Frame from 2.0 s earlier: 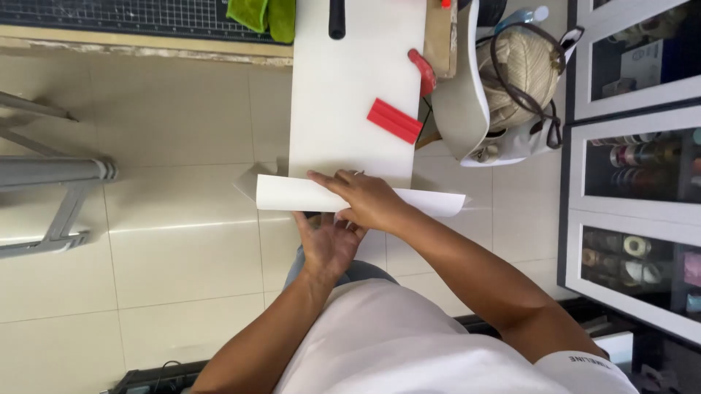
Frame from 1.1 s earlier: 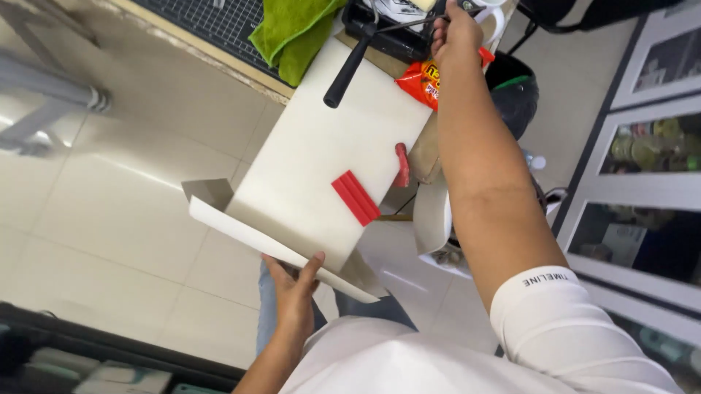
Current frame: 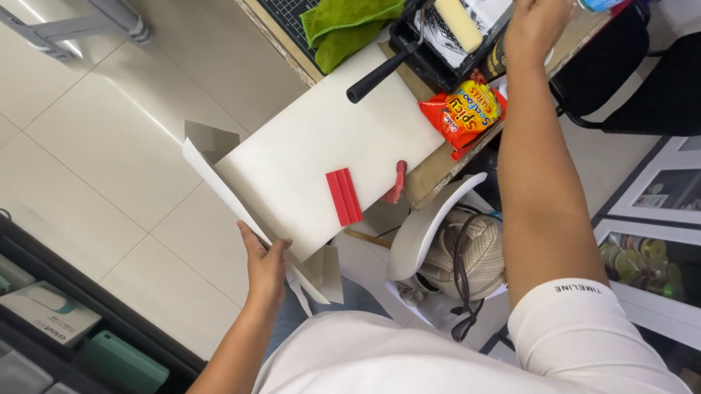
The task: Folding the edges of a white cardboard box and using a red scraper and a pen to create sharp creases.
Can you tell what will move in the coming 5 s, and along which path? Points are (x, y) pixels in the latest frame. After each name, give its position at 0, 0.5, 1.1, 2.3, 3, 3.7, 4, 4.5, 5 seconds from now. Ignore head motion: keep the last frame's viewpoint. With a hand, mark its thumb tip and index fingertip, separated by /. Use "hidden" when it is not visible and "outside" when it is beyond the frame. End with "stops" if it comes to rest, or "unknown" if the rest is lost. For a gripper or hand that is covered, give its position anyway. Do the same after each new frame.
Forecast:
white paper-covered cardboard box: (252, 219) (252, 233) (246, 234) (240, 233) (243, 226) (250, 230) stops
thin dark paintbrush: hidden (514, 12) (450, 75) (245, 268) (372, 266) (520, 2) outside (522, 9) (532, 15)
left hand: (285, 239)/(238, 225) (261, 242)/(234, 219) (234, 236)/(240, 225) (230, 233)/(241, 229) (238, 230)/(240, 220) (248, 237)/(250, 226) (249, 237)/(255, 234) (251, 238)/(255, 230) (245, 244)/(243, 229)
right hand: outside/(530, 0) (519, 3)/(513, 6) (467, 57)/(454, 58) (234, 265)/(235, 265) (367, 264)/(360, 265) outside/(506, 4) outside outside/(516, 8) (551, 2)/(542, 4)

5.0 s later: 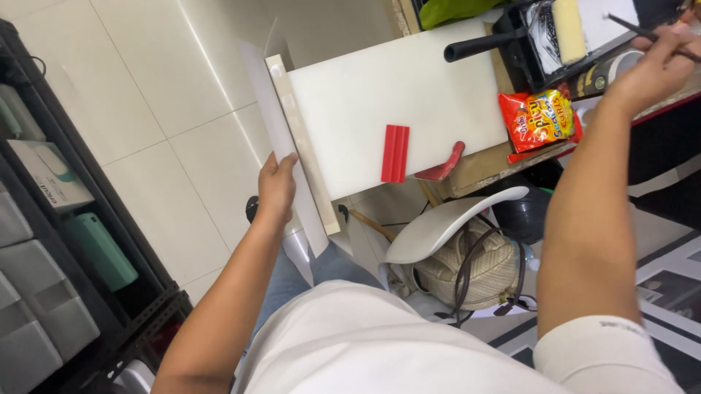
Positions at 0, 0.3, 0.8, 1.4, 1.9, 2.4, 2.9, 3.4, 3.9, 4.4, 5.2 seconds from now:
thin dark paintbrush: (654, 37) (370, 157) (325, 211) (341, 265) (336, 254) (344, 271) (338, 250) (352, 268) (356, 265) (373, 234) (351, 196)
right hand: (681, 29)/(668, 29) (371, 160)/(364, 165) (313, 205)/(311, 205) (328, 255)/(326, 256) (322, 247)/(320, 247) (332, 264)/(328, 266) (327, 244)/(324, 241) (339, 259)/(340, 261) (339, 254)/(340, 261) (366, 221)/(358, 233) (340, 188)/(338, 203)

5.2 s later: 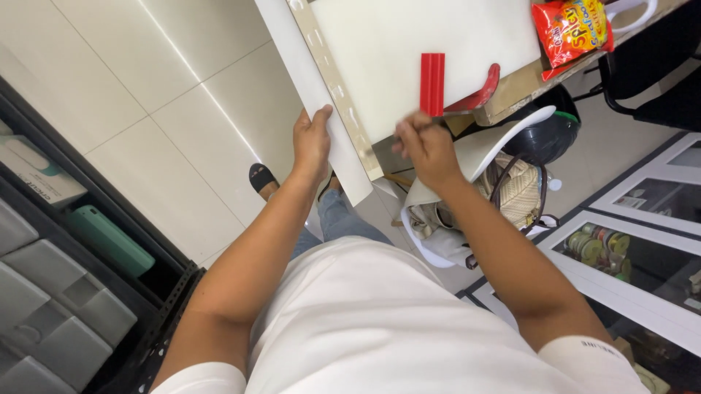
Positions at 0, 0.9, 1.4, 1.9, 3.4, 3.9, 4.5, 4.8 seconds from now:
thin dark paintbrush: (412, 129) (420, 179) (388, 150) (417, 118) (361, 105) (390, 144) (378, 60) (343, 58)
right hand: (402, 122)/(396, 140) (392, 170)/(393, 174) (373, 149)/(371, 147) (397, 113)/(398, 131) (344, 101)/(343, 105) (371, 138)/(372, 143) (360, 58)/(367, 80) (329, 59)/(330, 59)

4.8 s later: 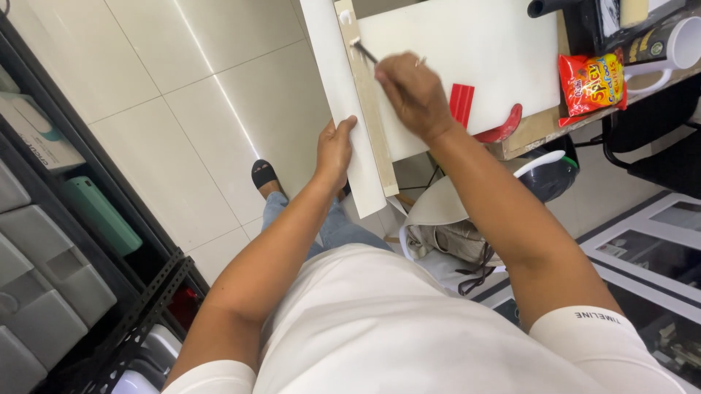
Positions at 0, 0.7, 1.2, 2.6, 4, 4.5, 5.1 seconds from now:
thin dark paintbrush: (392, 77) (416, 99) (396, 81) (380, 46) (389, 29) (385, 30) outside
right hand: (380, 76)/(379, 75) (396, 89)/(399, 98) (378, 78)/(378, 85) (367, 40)/(371, 54) (376, 21)/(372, 27) (367, 19)/(374, 34) outside

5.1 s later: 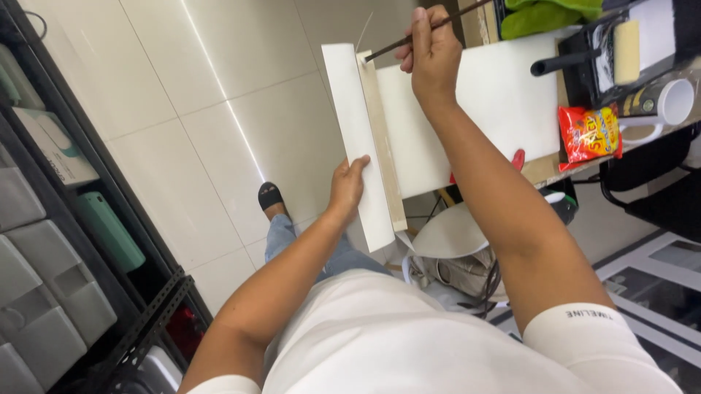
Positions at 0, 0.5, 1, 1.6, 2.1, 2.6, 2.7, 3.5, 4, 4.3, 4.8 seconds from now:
thin dark paintbrush: (425, 31) (418, 22) (413, 23) (416, 37) (409, 78) (395, 82) (397, 87) (406, 104) (418, 97) (418, 143) (437, 204)
right hand: (422, 13)/(414, 35) outside/(418, 19) outside/(413, 16) (419, 12)/(413, 37) (397, 69)/(397, 77) (384, 76)/(383, 81) (386, 76)/(385, 85) (397, 96)/(394, 103) (411, 85)/(405, 96) (403, 134)/(402, 138) (425, 196)/(422, 200)

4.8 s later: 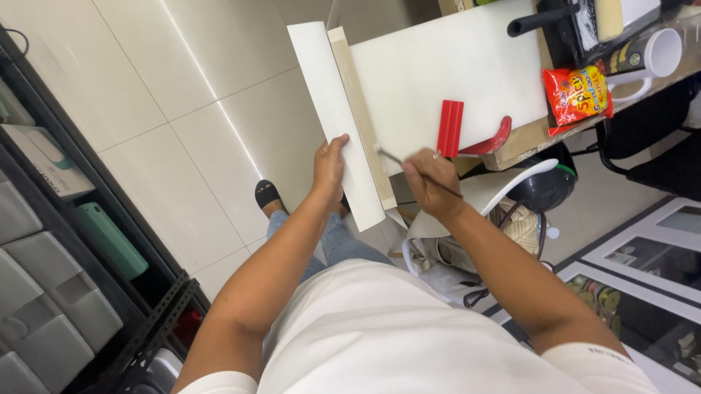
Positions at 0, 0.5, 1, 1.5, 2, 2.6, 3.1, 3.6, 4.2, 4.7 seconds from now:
white paper-covered cardboard box: (348, 124) (348, 120) (348, 120) (347, 119) (348, 118) (347, 119) (347, 118) (358, 119) (355, 105) (362, 95)
thin dark paintbrush: (419, 173) (439, 215) (448, 230) (465, 189) (465, 184) (424, 158) (483, 206) (620, 56) (612, 50) hidden
red rectangular scraper: (450, 129) (450, 129) (450, 129) (450, 129) (450, 129) (450, 129) (450, 129) (450, 129) (439, 107) (420, 187)
left hand: (345, 132)/(348, 134) (344, 131)/(347, 134) (344, 131)/(346, 133) (345, 132)/(347, 134) (345, 132)/(348, 134) (344, 132)/(349, 135) (345, 130)/(346, 134) (362, 137)/(355, 131) (373, 146)/(356, 123) (360, 101)/(389, 75)
right hand: (406, 166)/(404, 171) (419, 201)/(414, 206) (433, 224)/(431, 232) (450, 179)/(442, 191) (449, 175)/(438, 186) (401, 149)/(395, 149) (451, 198)/(450, 201) (604, 42)/(615, 43) (428, 105)/(454, 86) (451, 157)/(437, 150)

